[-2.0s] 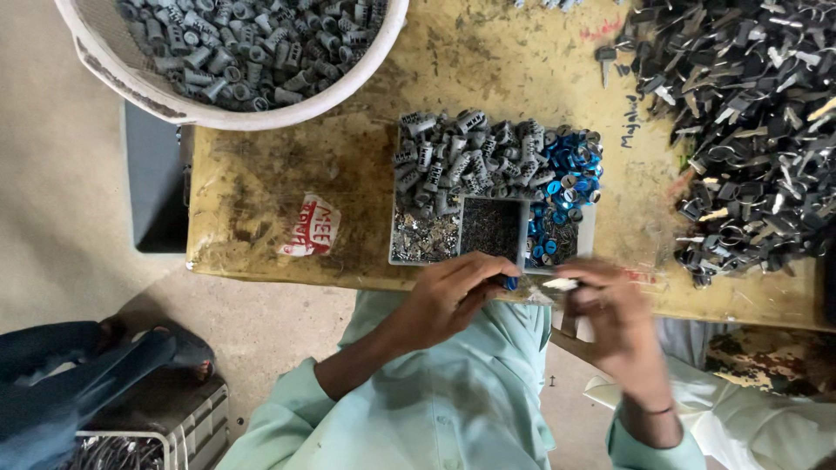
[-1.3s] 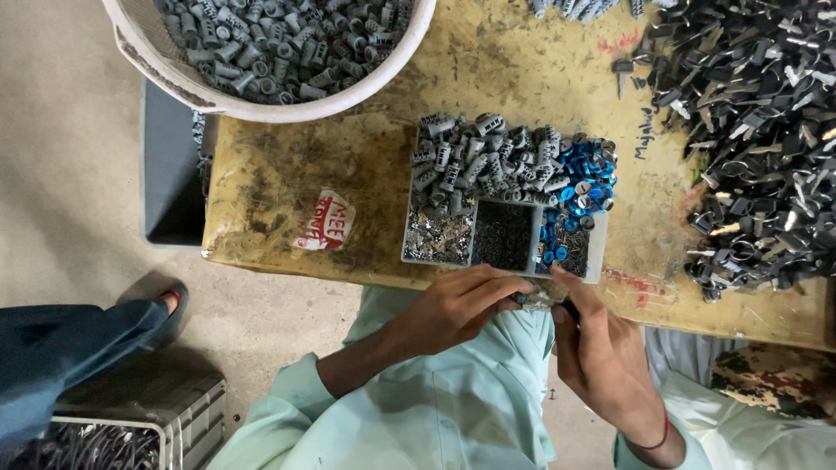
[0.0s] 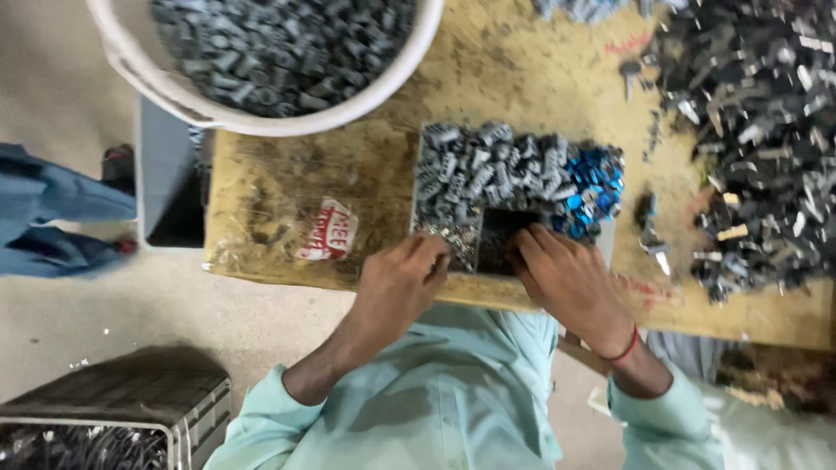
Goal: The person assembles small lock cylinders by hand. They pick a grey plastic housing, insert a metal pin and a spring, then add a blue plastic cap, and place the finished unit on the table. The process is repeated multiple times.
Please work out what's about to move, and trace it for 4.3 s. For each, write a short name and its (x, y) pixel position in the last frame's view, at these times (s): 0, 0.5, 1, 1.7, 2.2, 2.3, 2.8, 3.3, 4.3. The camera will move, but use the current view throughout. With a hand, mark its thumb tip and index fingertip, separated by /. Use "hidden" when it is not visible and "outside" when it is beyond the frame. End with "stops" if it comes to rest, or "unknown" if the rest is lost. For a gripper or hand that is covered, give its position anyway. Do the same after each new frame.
left hand: (445, 264)/(442, 254) (439, 265)/(443, 256) (496, 291)/(503, 275) (496, 311)/(503, 298) (500, 311)/(506, 301) (508, 307)/(514, 296) (510, 304)/(514, 296) (504, 312)/(509, 308) (502, 303)/(497, 305)
right hand: (521, 264)/(522, 247) (528, 254)/(528, 254) (524, 290)/(515, 290) (530, 308)/(524, 292) (598, 278)/(597, 278) (588, 289)/(592, 288) (528, 315)/(536, 307) (533, 302)/(543, 281) (529, 303)/(524, 290)

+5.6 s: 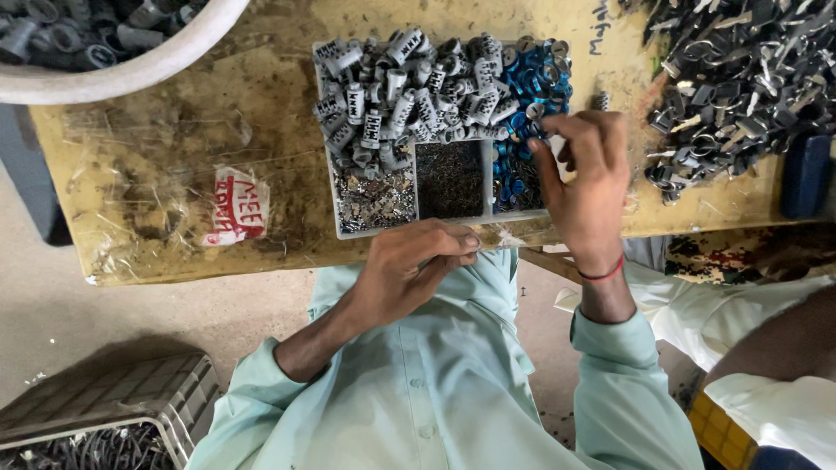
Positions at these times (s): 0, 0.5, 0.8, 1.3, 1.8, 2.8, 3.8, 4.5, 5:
grey lock cylinder with blue cap: (601, 102) (601, 102) (601, 102) (599, 114) (473, 183) hidden hidden hidden hidden
pair of black-headed keys on a ring: (606, 149) (606, 149) (606, 149) (620, 163) (500, 229) hidden hidden hidden hidden
blue lock cap: hidden (485, 238) (472, 255) (473, 247) (469, 249) hidden hidden hidden hidden
left hand: (462, 257)/(466, 251) (466, 262)/(468, 254) (464, 265)/(477, 233) (468, 253)/(473, 231) (457, 252)/(462, 232) (378, 204)/(376, 201) (432, 222)/(434, 208) (456, 221)/(457, 200) (455, 227)/(458, 205)
right hand: (540, 146)/(556, 134) (501, 243)/(499, 232) (480, 254)/(487, 229) (613, 163)/(635, 146) (483, 245)/(517, 211) (458, 196)/(467, 183) (474, 206)/(472, 196) (478, 210)/(474, 202) (481, 221)/(470, 216)

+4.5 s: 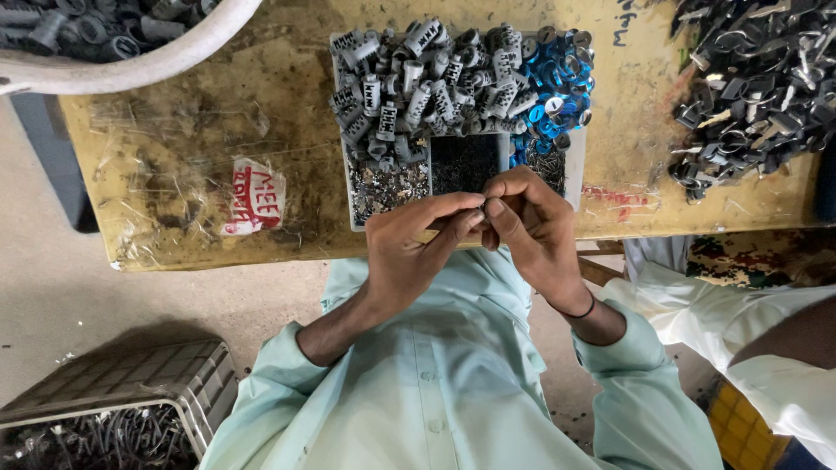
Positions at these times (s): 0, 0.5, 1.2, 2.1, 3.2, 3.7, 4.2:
left hand: (472, 216)/(474, 195) (471, 222)/(475, 200) (466, 224)/(467, 203) (474, 232)/(479, 222) (466, 242)/(469, 229) (466, 243)/(472, 240) (467, 248)/(473, 244)
right hand: (495, 205)/(490, 198) (498, 216)/(487, 212) (486, 222)/(498, 209) (559, 206)/(562, 195) (480, 243)/(484, 237) (502, 99)/(546, 69) (498, 232)/(496, 189)

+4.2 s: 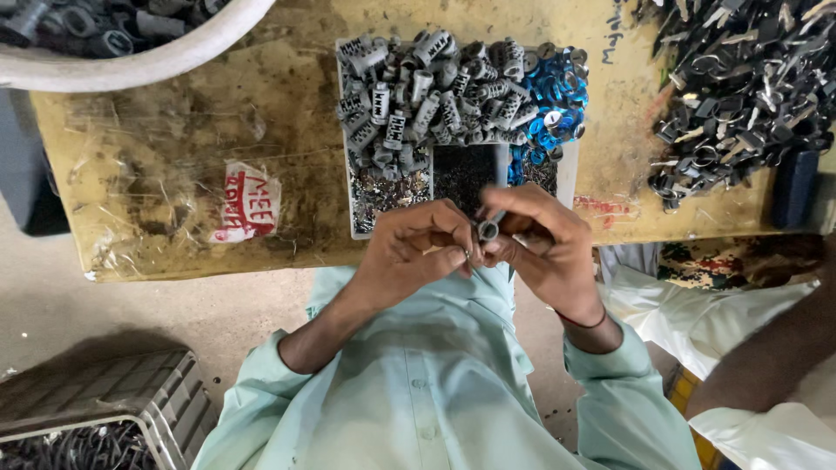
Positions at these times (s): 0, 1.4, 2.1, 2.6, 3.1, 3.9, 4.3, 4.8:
grey lock cylinder housing: (490, 227) (465, 248) (481, 236) (485, 244) (478, 253) (431, 160) (420, 139) (437, 146)
blue lock cap: hidden hidden (582, 176) (496, 245) (486, 253) (442, 160) (432, 139) (448, 146)
left hand: (461, 254)/(466, 250) (459, 259)/(471, 248) (476, 251)/(483, 241) (468, 262)/(474, 253) (476, 270)/(487, 242) (442, 175)/(444, 149) (437, 156)/(437, 126) (450, 166)/(451, 137)
right hand: (489, 238)/(489, 197) (556, 146)/(562, 132) (568, 172)/(566, 168) (505, 247)/(492, 237) (484, 248)/(497, 224) (633, 123)/(641, 91) (631, 127)/(641, 103) (636, 125)/(654, 116)

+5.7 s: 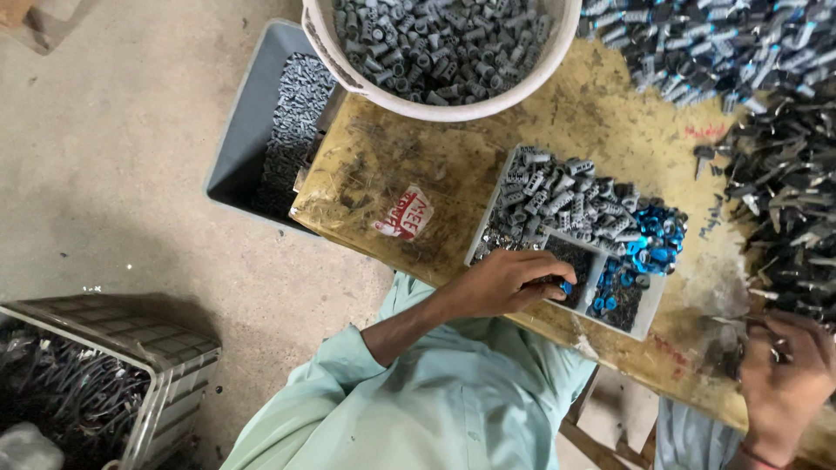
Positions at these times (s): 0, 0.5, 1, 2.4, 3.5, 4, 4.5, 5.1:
grey lock cylinder housing: (556, 285) (568, 291) (578, 311) (680, 288) stops
blue lock cap: (566, 287) (577, 294) (586, 313) (680, 297) stops
pair of black-headed keys on a ring: (758, 339) (734, 318) (630, 328) (684, 315) stops
left hand: (559, 296)/(570, 279) (569, 302)/(586, 284) (574, 327)/(591, 305) (496, 271)/(496, 255) (557, 305)/(570, 297) (556, 314)/(563, 300) (549, 305)/(555, 296) (546, 308)/(552, 300)
right hand: (763, 333)/(769, 328) (755, 311)/(738, 307) (632, 326)/(642, 300) (566, 286)/(564, 277) (575, 310)/(560, 313) (572, 311)/(586, 297) (583, 314)/(588, 305) (615, 315)/(611, 310)

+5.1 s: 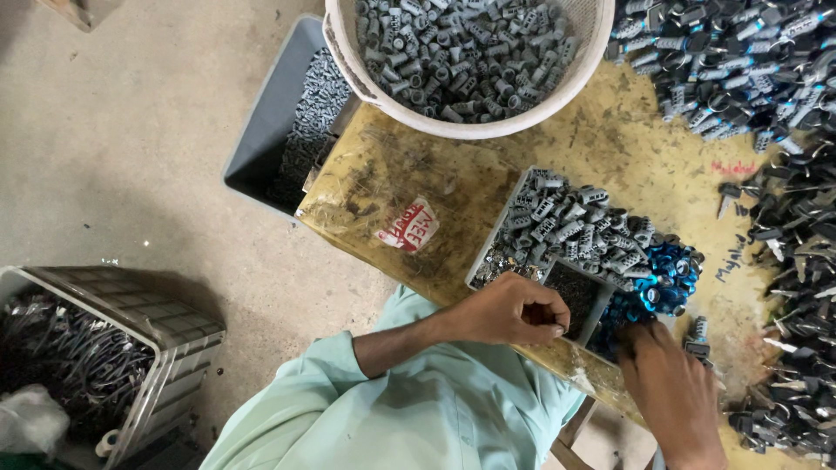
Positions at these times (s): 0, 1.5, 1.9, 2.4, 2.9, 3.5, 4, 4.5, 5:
grey lock cylinder housing: hidden hidden hidden hidden hidden hidden hidden (624, 305) (570, 358)
left hand: (555, 333)/(563, 324) (564, 338)/(570, 330) (583, 333)/(589, 332) (578, 347)/(587, 336) (578, 347)/(589, 336) (570, 364)/(576, 361) (536, 356)/(538, 353) (545, 354)/(550, 350) (556, 356)/(549, 353)
right hand: (628, 346)/(624, 340) (642, 353)/(649, 346) (589, 348)/(600, 340) (591, 358)/(600, 349) (596, 359)/(599, 351) (579, 367)/(587, 361) (628, 354)/(639, 342) (622, 312)/(638, 305) (571, 362)/(578, 338)

